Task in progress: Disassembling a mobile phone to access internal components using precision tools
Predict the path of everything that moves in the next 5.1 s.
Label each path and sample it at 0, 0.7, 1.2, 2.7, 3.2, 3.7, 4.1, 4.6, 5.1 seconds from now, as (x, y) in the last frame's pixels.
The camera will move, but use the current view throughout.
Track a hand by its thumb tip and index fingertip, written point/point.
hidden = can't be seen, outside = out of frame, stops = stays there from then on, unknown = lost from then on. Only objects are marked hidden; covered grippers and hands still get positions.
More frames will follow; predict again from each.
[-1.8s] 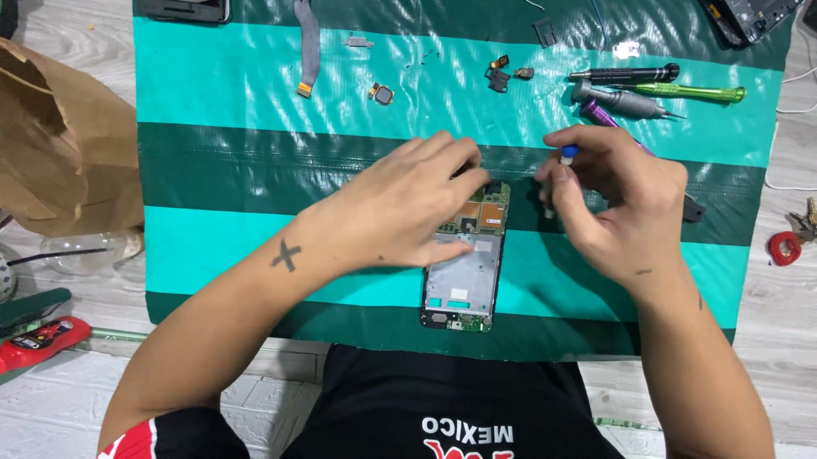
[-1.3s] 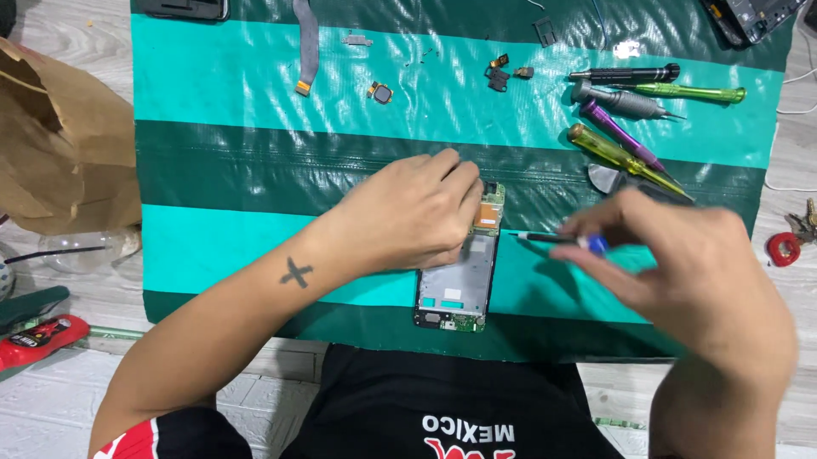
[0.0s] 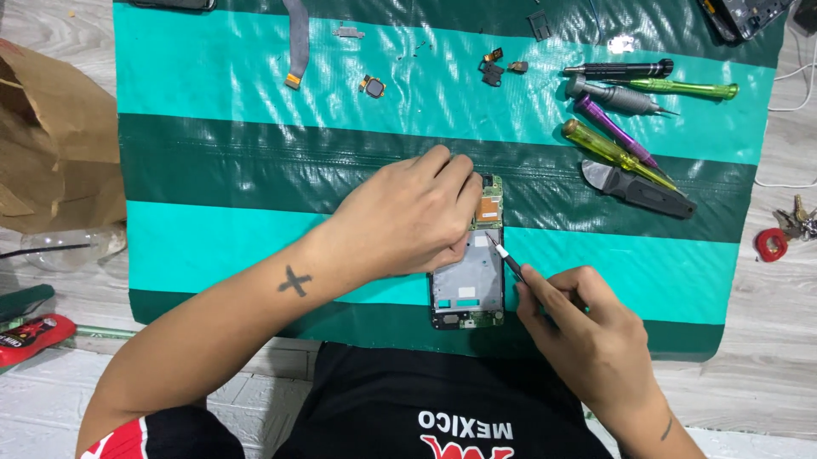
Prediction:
black pry tool with blue cap: (517, 268) (511, 269) (521, 276) (570, 230) stops
green phone motherboard: (479, 208) (480, 206) (459, 155) (490, 162) (476, 200) (476, 238) (484, 270) (487, 286) (500, 307)
small rear camera module: (488, 182) (487, 180) hidden hidden hidden hidden (524, 237) (533, 261) (541, 286)
left hand: (465, 221)/(460, 189) (469, 223)/(459, 188) (455, 181)/(466, 130) (462, 173)/(507, 65) (500, 209)/(477, 199) (484, 263)/(481, 244) (491, 277)/(506, 246) (493, 286)/(520, 254) (504, 307)/(506, 304)
right hand: (526, 285)/(525, 267) (514, 278)/(515, 263) (519, 276)/(519, 266) (513, 213)/(532, 168) (527, 199)/(553, 191) (530, 226)/(539, 212) (537, 249)/(535, 234) (536, 253)/(536, 237) (570, 303)/(563, 283)

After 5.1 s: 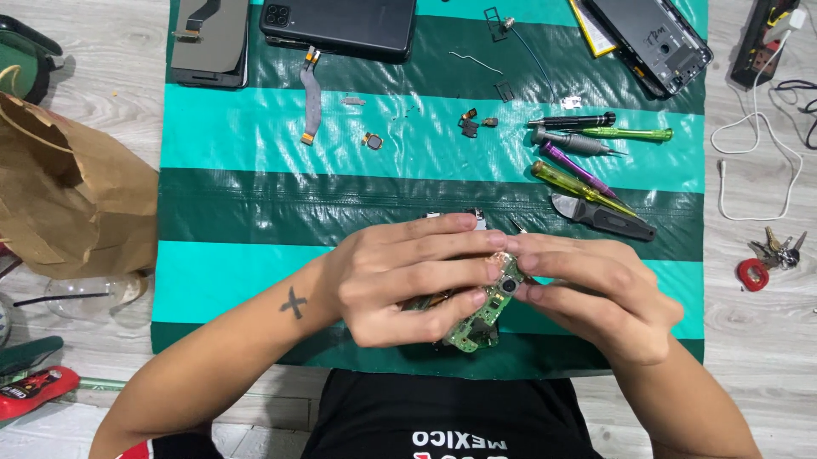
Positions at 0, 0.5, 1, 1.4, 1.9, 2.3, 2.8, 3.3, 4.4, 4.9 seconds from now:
green phone motherboard: (477, 303) (474, 295) (477, 291) (475, 276) (467, 256) (457, 210) (450, 196) (450, 191) (441, 163) (370, 94)
small rear camera module: (508, 284) (506, 276) (507, 261) (506, 251) (499, 234) (494, 203) (484, 196) (479, 194) (501, 180) (527, 133)
left hand: (479, 301)/(480, 297) (474, 284)/(488, 262) (471, 282)/(484, 271) (465, 282)/(483, 262) (466, 268)/(482, 237) (467, 221)/(478, 170) (461, 203)/(471, 155) (461, 201)/(469, 150) (451, 180)/(454, 135) (389, 113)/(376, 62)
right hand: (534, 299)/(527, 283) (533, 313)/(531, 302) (533, 300)/(525, 297) (520, 285)/(526, 286) (506, 244)/(521, 237) (493, 210)/(513, 201) (496, 201)/(491, 194) (491, 193)/(491, 189) (494, 190)/(506, 152) (550, 151)/(533, 143)

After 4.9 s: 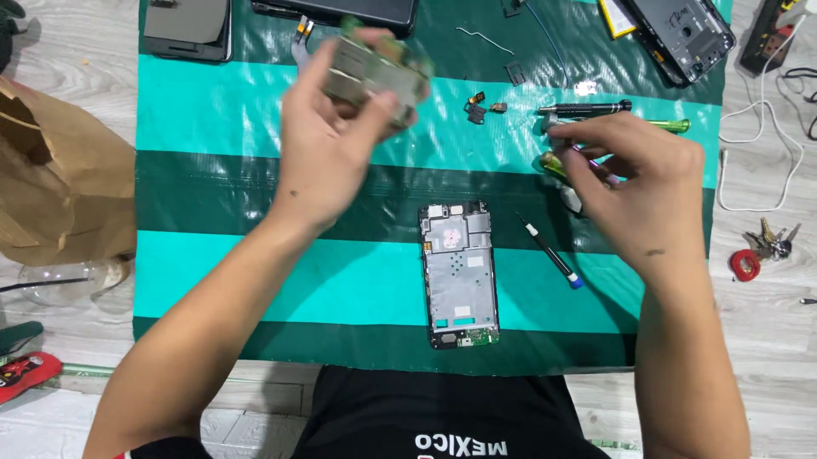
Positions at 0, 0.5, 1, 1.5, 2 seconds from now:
green phone motherboard: (375, 75) (434, 113) (504, 209) (507, 249) (504, 255)
small rear camera module: (549, 125) (527, 120) (503, 115) stops
left hand: (397, 98)/(384, 38) (436, 145)/(434, 51) (487, 233)/(513, 160) (484, 282)/(524, 193) (480, 283)/(521, 198)
right hand: (569, 144)/(552, 135) (517, 136)/(510, 129) (564, 170)/(543, 177) (541, 226)/(546, 233) (538, 233)/(535, 235)

